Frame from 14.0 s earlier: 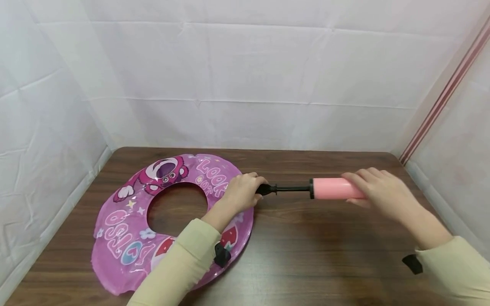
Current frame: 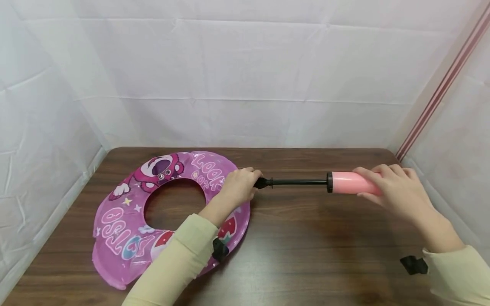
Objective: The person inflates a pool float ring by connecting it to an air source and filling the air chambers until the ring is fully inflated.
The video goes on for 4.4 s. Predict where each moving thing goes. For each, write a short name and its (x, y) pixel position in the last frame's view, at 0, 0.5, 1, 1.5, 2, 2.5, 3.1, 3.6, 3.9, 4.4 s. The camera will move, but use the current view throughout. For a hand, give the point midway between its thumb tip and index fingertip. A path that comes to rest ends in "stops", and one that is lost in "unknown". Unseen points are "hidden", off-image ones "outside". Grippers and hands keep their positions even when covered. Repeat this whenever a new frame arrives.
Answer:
pink and black hand air pump: (345, 182) (298, 183) (307, 176) (312, 175) (292, 175) (330, 174) (296, 174) (303, 175) (332, 173) (299, 173)
right hand: (342, 182) (295, 181) (307, 176) (313, 173) (288, 174) (329, 174) (292, 173) (301, 174) (331, 172) (295, 172)

